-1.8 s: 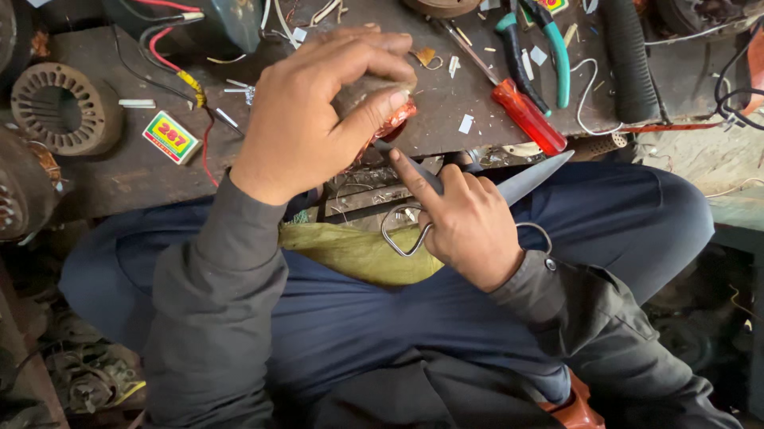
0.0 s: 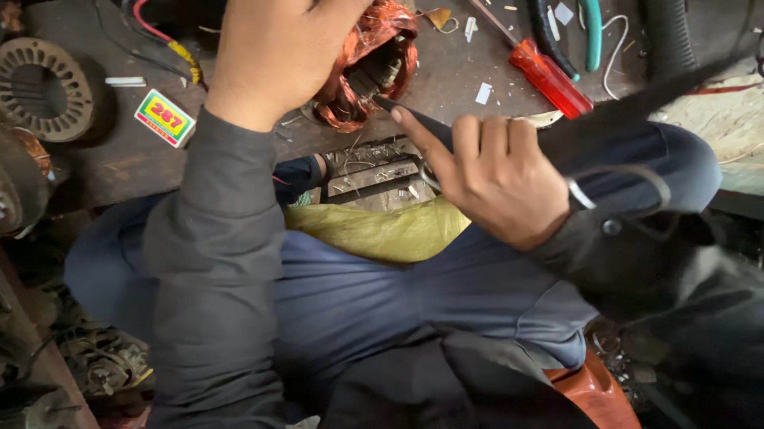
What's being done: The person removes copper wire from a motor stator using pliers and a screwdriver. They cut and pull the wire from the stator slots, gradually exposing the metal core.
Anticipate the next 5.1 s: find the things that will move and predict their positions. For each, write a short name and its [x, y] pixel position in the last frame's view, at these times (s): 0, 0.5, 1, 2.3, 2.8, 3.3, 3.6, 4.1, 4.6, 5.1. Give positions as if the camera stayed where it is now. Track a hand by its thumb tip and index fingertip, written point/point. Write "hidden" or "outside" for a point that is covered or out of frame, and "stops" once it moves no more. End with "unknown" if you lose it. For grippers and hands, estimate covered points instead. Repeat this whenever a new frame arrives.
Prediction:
motor stator with copper windings: hidden hidden hidden [370, 63] [371, 57] [364, 48] [367, 41] [369, 63] [377, 72] [381, 77]
large metal scissors: [543, 149] [547, 148] [568, 112] [649, 9] [673, 5] outside outside stops
pliers with teal and black handles: [568, 26] [568, 26] [568, 26] [568, 26] [568, 26] [568, 26] [568, 26] [568, 26] outside [605, 32]
right hand: [468, 143]/[406, 102] [469, 136]/[405, 105] [487, 120]/[406, 97] [635, 11]/outside outside outside [409, 124]/[404, 93] [417, 132]/[390, 97] [540, 15]/outside [582, 64]/[612, 54]

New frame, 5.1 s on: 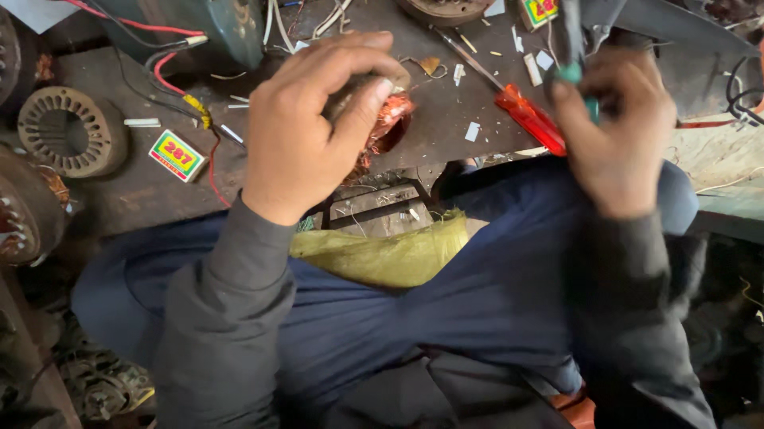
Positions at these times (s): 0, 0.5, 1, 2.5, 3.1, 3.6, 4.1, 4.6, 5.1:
motor stator with copper windings: [372, 116] [391, 137] stops
pliers with teal and black handles: [573, 72] [416, 230] [419, 223] [423, 237] [430, 205] [424, 202] stops
left hand: [382, 83]/[384, 69] [409, 117]/[406, 106] [418, 122]/[411, 110] [416, 125]/[418, 106] [414, 123]/[415, 111] [414, 123]/[415, 108] [417, 124]/[418, 109] stops
right hand: [554, 99]/[581, 90] [420, 239]/[399, 236] [426, 211]/[398, 222] [418, 246]/[428, 266] [439, 233]/[426, 189] [434, 228]/[426, 189] [435, 230]/[428, 189] [428, 229]/[428, 191] [434, 221]/[432, 186]

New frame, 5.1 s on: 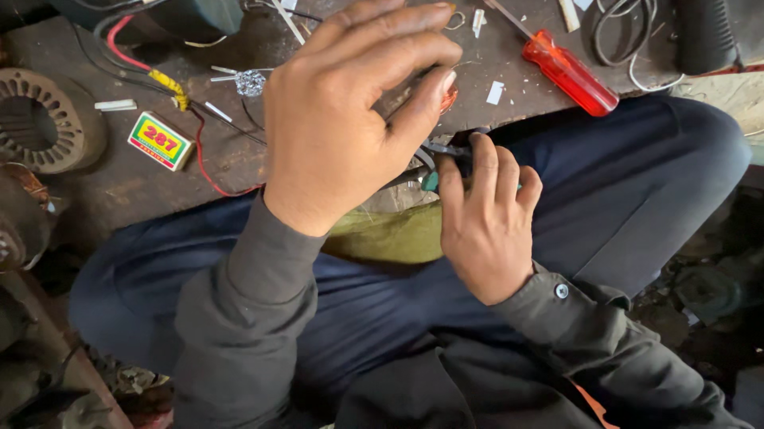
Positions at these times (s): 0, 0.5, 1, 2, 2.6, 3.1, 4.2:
right hand: [453, 189]/[450, 149] [455, 187]/[458, 156] [453, 188]/[464, 175] [461, 198]/[444, 164] [457, 185]/[450, 155] [469, 196]/[451, 157] [446, 193]/[452, 161]

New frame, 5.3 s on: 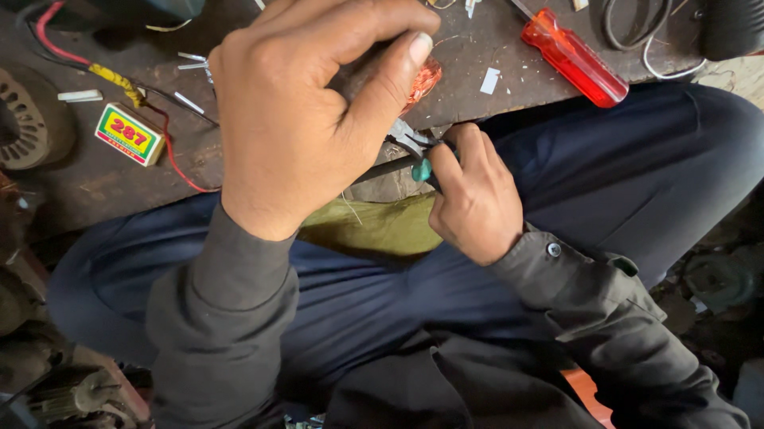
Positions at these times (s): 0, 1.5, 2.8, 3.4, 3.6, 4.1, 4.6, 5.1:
motor stator with copper windings: [380, 75] [383, 81] [373, 89] [380, 75] [377, 67] [347, 51] [365, 15] [351, 19]
pliers with teal and black handles: [431, 158] [443, 148] [427, 145] [464, 204] [509, 195] outside outside outside
left hand: [399, 56]/[412, 35] [399, 59]/[415, 39] [394, 64]/[406, 45] [396, 58]/[405, 38] [386, 44]/[384, 34] outside outside outside
right hand: [450, 187]/[437, 157] [457, 179]/[439, 135] [446, 190]/[429, 182] [494, 247]/[476, 220] [528, 236]/[513, 206] outside outside [393, 21]/[427, 4]

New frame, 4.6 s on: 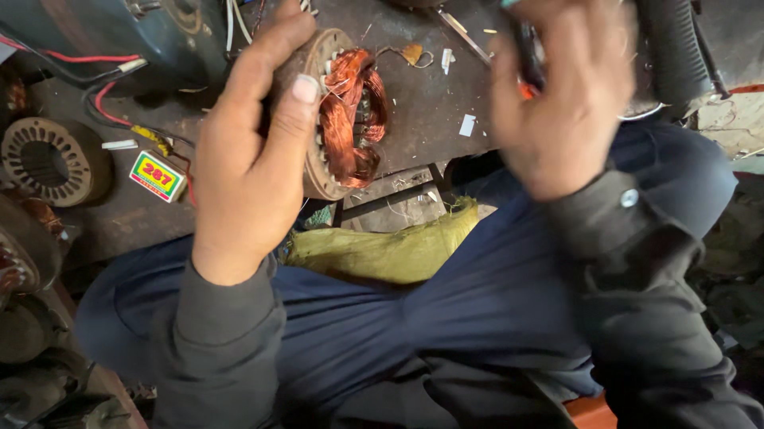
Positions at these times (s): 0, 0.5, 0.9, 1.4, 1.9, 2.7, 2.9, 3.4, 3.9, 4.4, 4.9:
motor stator with copper windings: [333, 116] [331, 110] [342, 102] [357, 119] [398, 126] [417, 124] [408, 127] [411, 121] [414, 127] [421, 129] [413, 130]
pliers with teal and black handles: [525, 36] [549, 29] stops
left hand: [307, 83]/[301, 30] [318, 68]/[302, 27] [331, 64]/[315, 23] [266, 124]/[254, 70] [331, 141]/[314, 100] [316, 119]/[307, 113] [348, 132]/[321, 107] [343, 123]/[327, 101] [338, 120]/[335, 107] [328, 130]/[308, 122] [343, 129]/[325, 131]
right hand: [499, 64]/[519, 32] [372, 103]/[400, 89] [382, 101]/[405, 100] [385, 92]/[393, 68] [431, 69]/[392, 52] [424, 98]/[408, 69] [416, 104]/[405, 79] [417, 106]/[413, 80] [421, 109]/[415, 87] [426, 111]/[423, 98] [432, 115]/[429, 102]

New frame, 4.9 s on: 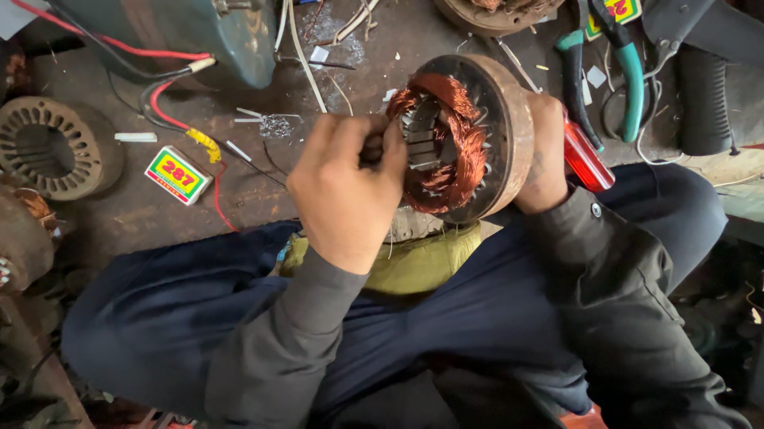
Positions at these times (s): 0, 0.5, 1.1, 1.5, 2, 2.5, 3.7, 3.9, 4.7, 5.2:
left hand: [395, 129]/[377, 129] [396, 130]/[382, 126] [388, 142]/[384, 124] [402, 121]/[386, 103] [388, 125]/[383, 100] [379, 127]/[384, 110] [397, 148]/[383, 141] [397, 158]/[387, 151] [388, 176]/[419, 137] [395, 134]/[375, 121]
right hand: [471, 122]/[470, 109] [477, 118]/[473, 106] [479, 121]/[473, 100] [474, 119]/[467, 104] [467, 115]/[458, 87] [488, 111]/[473, 110] [466, 128]/[466, 107] [468, 122]/[467, 103] [477, 109]/[467, 84] [482, 105]/[470, 85]

